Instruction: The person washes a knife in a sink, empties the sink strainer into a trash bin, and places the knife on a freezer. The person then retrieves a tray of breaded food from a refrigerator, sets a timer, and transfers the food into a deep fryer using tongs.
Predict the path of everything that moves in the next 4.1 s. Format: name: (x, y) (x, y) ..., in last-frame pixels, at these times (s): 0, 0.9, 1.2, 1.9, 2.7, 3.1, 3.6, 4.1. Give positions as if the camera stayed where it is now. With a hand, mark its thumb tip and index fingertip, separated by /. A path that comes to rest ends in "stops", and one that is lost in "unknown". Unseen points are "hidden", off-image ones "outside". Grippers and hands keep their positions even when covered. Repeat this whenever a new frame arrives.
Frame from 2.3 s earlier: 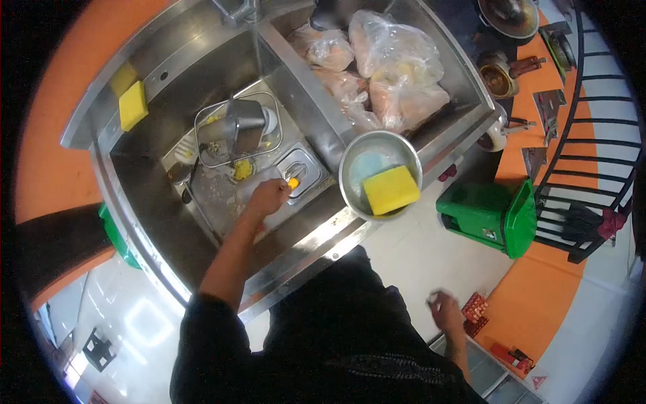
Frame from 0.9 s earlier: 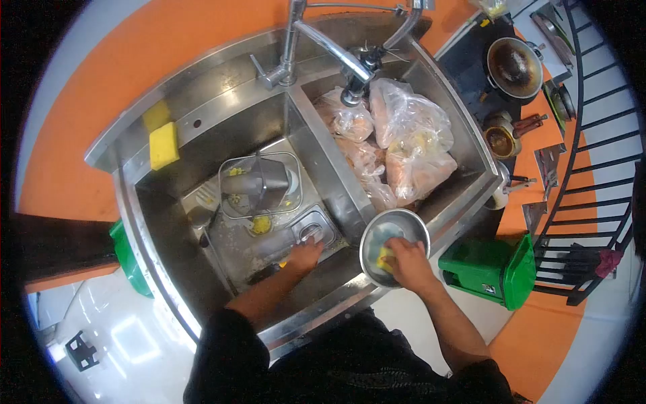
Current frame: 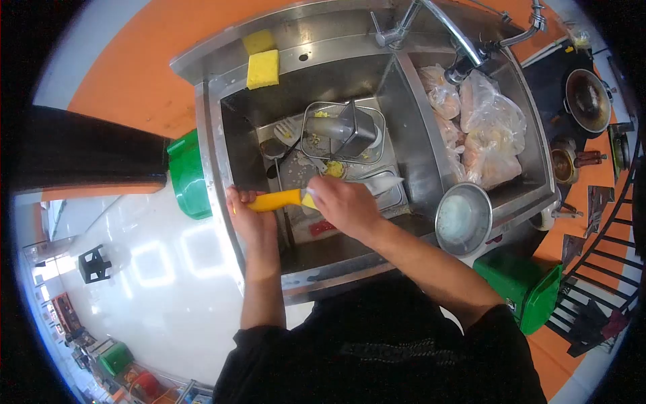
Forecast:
yellow sponge: (311, 199) (389, 180) (324, 194) (330, 210) (322, 192) (333, 176) (344, 192) (322, 184)
left hand: (228, 189)/(234, 187) (208, 201)/(219, 209) (216, 194)/(225, 200) (221, 193)/(231, 194) (238, 184)/(252, 187) (232, 191)/(250, 198) (220, 191)/(239, 202) (259, 189)/(272, 204)
right hand: (318, 198)/(321, 190) (395, 176)/(400, 168) (329, 186)/(337, 175) (330, 219)/(331, 197) (327, 202)/(326, 182) (336, 178)/(334, 169) (351, 189)/(352, 178) (336, 194)/(331, 181)

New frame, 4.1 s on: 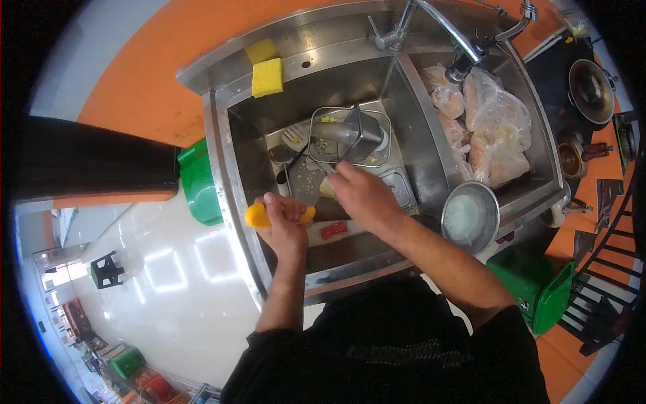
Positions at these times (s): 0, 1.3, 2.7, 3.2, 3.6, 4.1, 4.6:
yellow-handled knife: (319, 209) (287, 195) (306, 195) (310, 190) (317, 194) (315, 201) (328, 190)
yellow sponge: (328, 188) (374, 181) hidden (470, 212) stops
black spray nozzle on hose: (465, 61) (465, 61) (465, 61) (465, 61) (478, 70) (486, 61) (457, 91)
left hand: (265, 194)/(278, 208) (207, 207)/(223, 215) (230, 200)/(246, 206) (240, 192)/(253, 199) (248, 189)/(262, 197) (257, 191)/(267, 200) (293, 165)/(300, 175)
right hand: (340, 197)/(334, 184) (385, 177)/(384, 172) (365, 42)/(377, 25) (459, 70)/(472, 71) (465, 80)/(470, 80) (472, 56)/(483, 62) (439, 77)/(438, 86)

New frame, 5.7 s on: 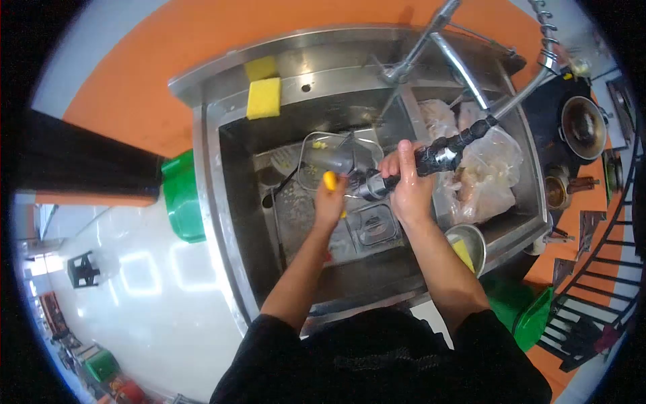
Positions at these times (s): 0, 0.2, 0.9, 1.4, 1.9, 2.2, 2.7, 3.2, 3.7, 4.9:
yellow-handled knife: (338, 200) (342, 194) (322, 197) (313, 196) (314, 204) (320, 197) (319, 194) (308, 198) (334, 200) (368, 212)
yellow sponge: (462, 255) (462, 255) (462, 255) (462, 255) (462, 255) (462, 255) (462, 255) (462, 255) (462, 255) (315, 241)
black spray nozzle on hose: (416, 165) (404, 161) (410, 166) (441, 168) (429, 169) (413, 169) (397, 169) (380, 174) (411, 167) (459, 132)
left hand: (344, 176)/(340, 183) (352, 181)/(338, 175) (254, 186)/(276, 183) (229, 201)/(253, 192) (263, 189)/(267, 191) (261, 193)/(277, 196) (268, 194)/(283, 194) (280, 187)/(297, 190) (274, 187)/(293, 189) (276, 237)/(308, 199)
right hand: (403, 142)/(405, 154) (393, 137)/(396, 154) (394, 143)/(399, 158) (426, 147)/(429, 161) (413, 146)/(418, 157) (403, 144)/(404, 160) (387, 140)/(388, 155) (365, 147)/(368, 163) (388, 145)/(391, 152) (320, 236)/(301, 220)

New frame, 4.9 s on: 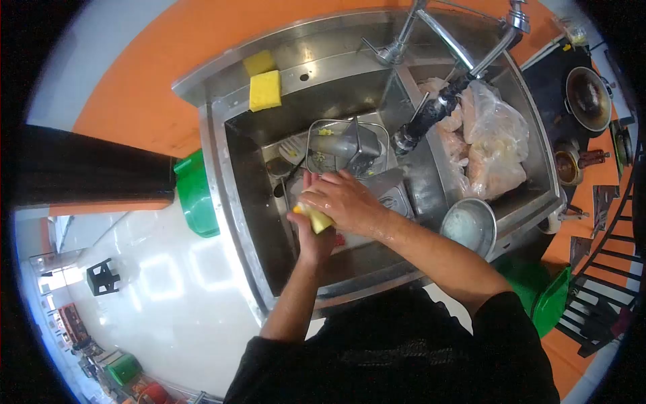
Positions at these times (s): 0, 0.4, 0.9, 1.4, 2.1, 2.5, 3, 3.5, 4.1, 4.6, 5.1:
yellow-handled knife: (368, 186) (333, 189) (328, 198) (348, 197) (323, 193) (324, 184) (333, 188) (327, 209) (341, 189) (319, 187) (356, 162)
yellow sponge: (317, 217) (333, 240) (392, 229) (365, 234) (369, 230) (372, 208) (361, 159) (435, 146) (481, 236) stops
chrome faucet spout: (447, 40) (447, 40) (447, 40) (447, 40) (447, 40) (447, 40) (447, 40) (447, 40) (447, 40) (421, 40) (411, 37)
left hand: (279, 215)/(310, 179) (315, 215)/(337, 215) (344, 207)/(358, 206) (355, 225)/(374, 219) (356, 218)/(361, 218) (352, 227)/(357, 224) (344, 241)/(346, 249) (330, 251)/(327, 252) (354, 223)/(352, 230) (338, 221)/(337, 226) (366, 196)/(363, 199)
right hand: (323, 213)/(302, 197) (331, 242)/(315, 245) (387, 222)/(384, 199) (362, 244)/(368, 216) (365, 238)/(363, 215) (355, 220)/(363, 190) (347, 153)/(337, 146) (403, 144)/(421, 120) (477, 173)/(486, 154) (452, 65)/(435, 67) (393, 58)/(396, 75)

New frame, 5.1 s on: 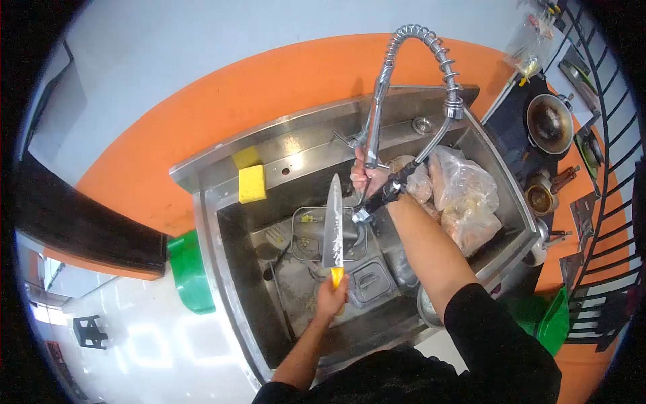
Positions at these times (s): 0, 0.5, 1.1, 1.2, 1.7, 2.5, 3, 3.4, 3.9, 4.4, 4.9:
yellow-handled knife: (335, 247) (343, 237) (340, 246) (335, 254) (334, 257) (325, 258) (322, 261) (334, 275) (322, 280) (328, 274) (327, 258)
black spray nozzle on hose: (384, 195) (382, 197) (359, 247) (360, 250) (348, 253) (358, 274) (365, 270) (363, 254) (371, 247) (363, 258) (356, 270)
left hand: (347, 277)/(345, 279) (356, 262)/(357, 265) (355, 261)/(361, 257) (358, 263)/(361, 259) (347, 281)/(352, 281) (342, 269)/(345, 266) (336, 270)/(342, 274) (347, 293)/(352, 303) (324, 308)/(323, 309) (328, 304)/(322, 303) (334, 292)/(328, 281)
right hand: (360, 152)/(363, 168) (407, 169)/(378, 168) (358, 234)/(361, 229) (358, 234)/(362, 230) (347, 222)/(352, 221) (352, 244)/(360, 243) (359, 240)/(367, 239) (354, 216)/(364, 210) (362, 204)/(374, 202) (354, 202)/(366, 198) (354, 235)/(364, 232)

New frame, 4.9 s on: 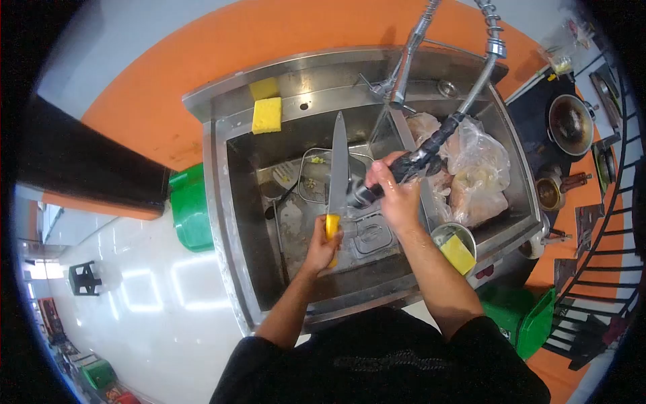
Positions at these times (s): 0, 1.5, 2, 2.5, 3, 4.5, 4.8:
yellow-handled knife: (337, 196) (338, 216) (340, 206) (342, 190) (342, 201) (294, 231) (303, 232)
black spray nozzle on hose: (396, 173) (422, 146) (406, 166) (403, 183) (406, 167) (405, 147) (405, 147)
left hand: (340, 233)/(334, 220) (333, 258)/(323, 257) (333, 244)/(324, 240) (341, 228)/(328, 217) (338, 243)/(326, 234) (285, 259)/(305, 272) (291, 266)/(309, 281)
right hand: (376, 165)/(387, 164) (410, 132)/(419, 135) (386, 152)/(395, 160) (389, 172)/(393, 176) (393, 159)/(399, 157) (374, 89)/(371, 89) (362, 83)/(362, 80)

